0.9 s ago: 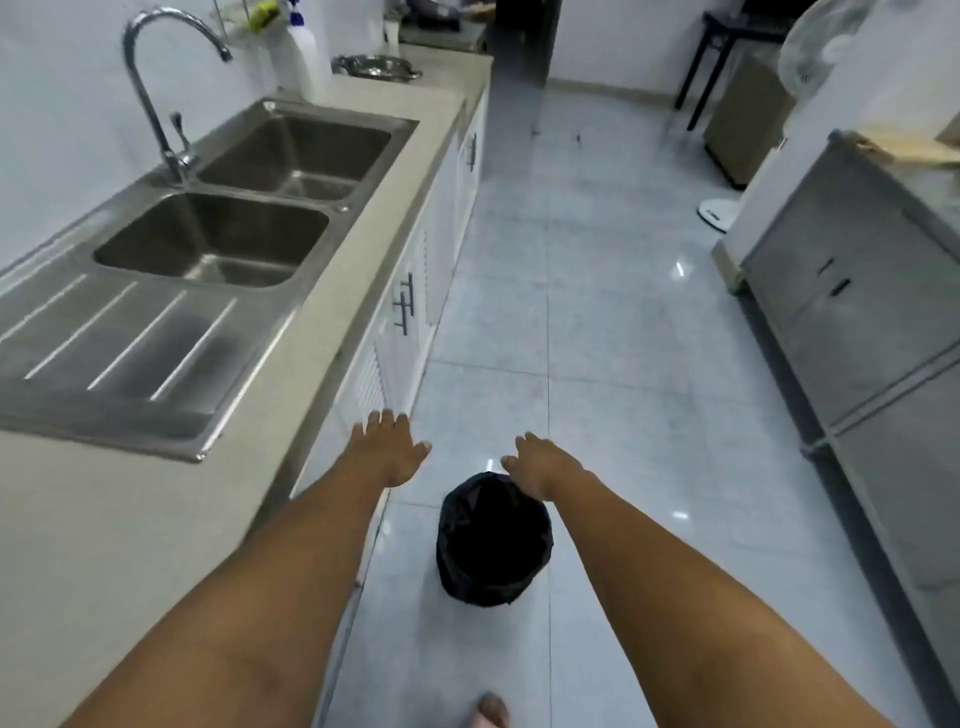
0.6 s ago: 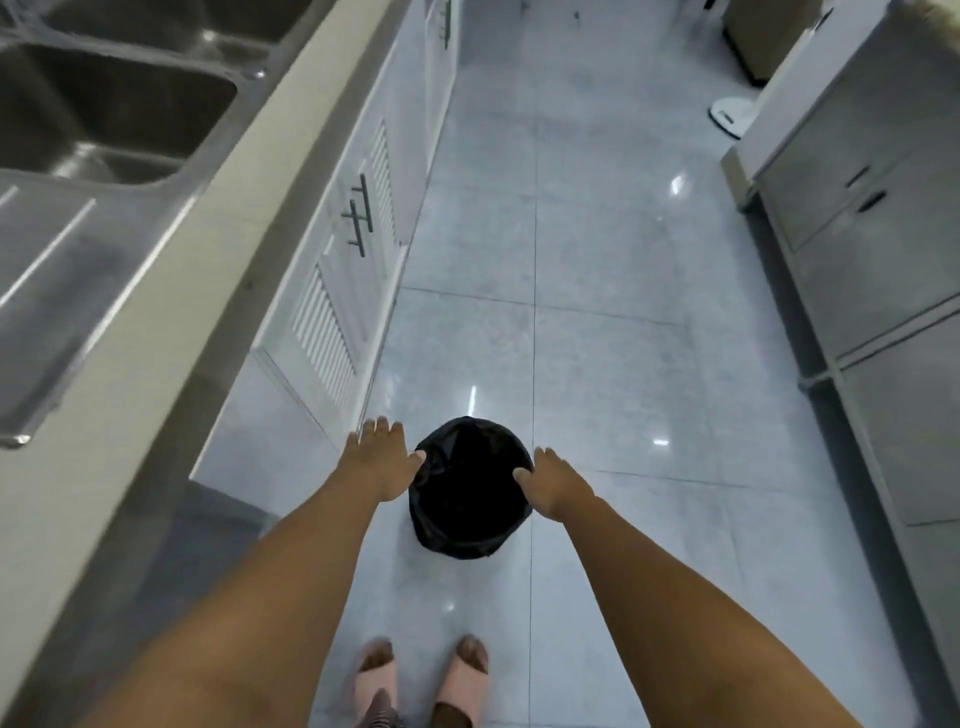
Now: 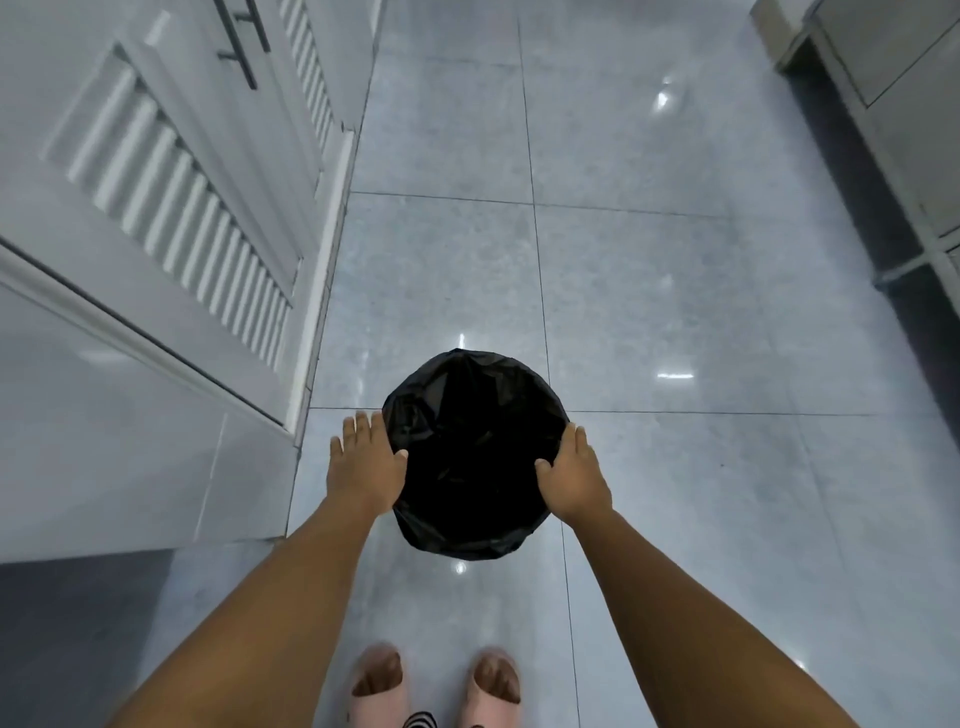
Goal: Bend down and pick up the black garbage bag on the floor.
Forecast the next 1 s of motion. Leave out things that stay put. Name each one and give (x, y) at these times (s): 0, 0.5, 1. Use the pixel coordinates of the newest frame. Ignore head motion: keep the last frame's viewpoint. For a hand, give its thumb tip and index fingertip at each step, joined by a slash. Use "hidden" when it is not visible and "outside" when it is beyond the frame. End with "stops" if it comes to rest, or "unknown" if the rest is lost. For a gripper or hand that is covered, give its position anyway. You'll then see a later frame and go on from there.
bin lined with black garbage bag: (473, 453) (474, 451) (513, 393)
left hand: (401, 446)/(371, 408) (400, 440)/(393, 400) (398, 362)/(407, 319)
right hand: (544, 457)/(570, 422) (550, 451)/(552, 408) (640, 395)/(623, 332)

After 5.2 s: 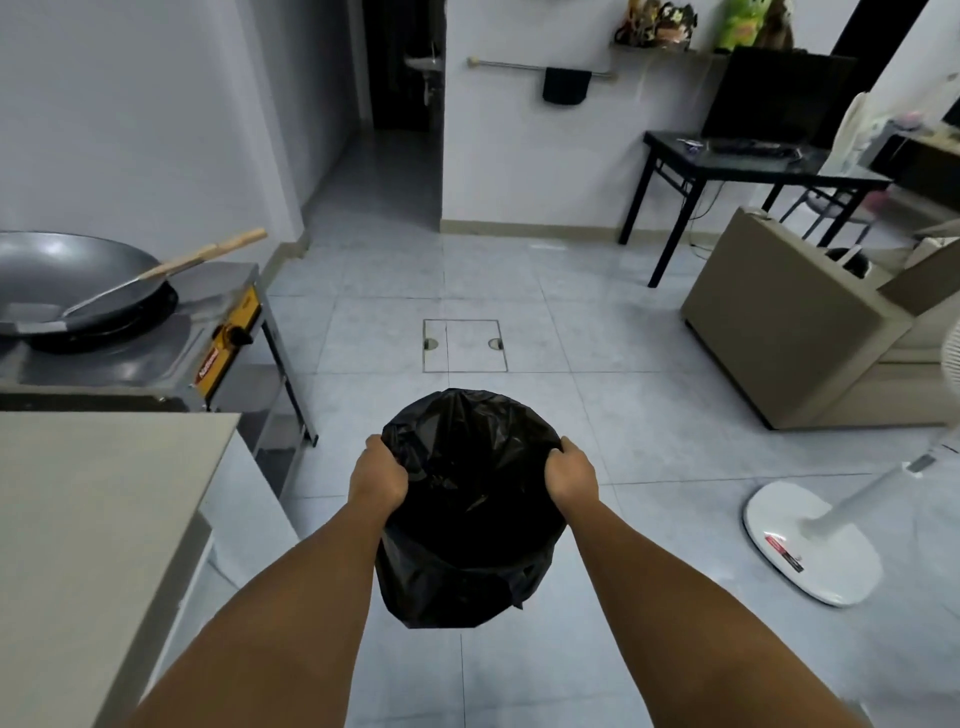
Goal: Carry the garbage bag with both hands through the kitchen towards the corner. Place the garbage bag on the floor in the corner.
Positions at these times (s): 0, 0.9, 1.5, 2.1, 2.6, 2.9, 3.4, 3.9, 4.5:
bin lined with black garbage bag: (470, 506) (437, 292) (406, 232) (354, 234) (312, 276) (304, 314) (301, 341) (302, 341) (277, 340)
left hand: (386, 464)/(380, 449) (394, 273)/(386, 276) (367, 229)/(359, 231) (326, 241)/(315, 247) (295, 290)/(282, 298) (291, 331)/(278, 338) (292, 360)/(279, 366) (300, 353)/(287, 365) (274, 350)/(259, 362)
right hand: (563, 452)/(565, 438) (479, 260)/(482, 263) (430, 203)/(433, 206) (353, 205)/(351, 209) (301, 249)/(296, 253) (294, 290)/(288, 291) (293, 318)/(287, 318) (309, 328)/(300, 321) (287, 331)/(279, 320)

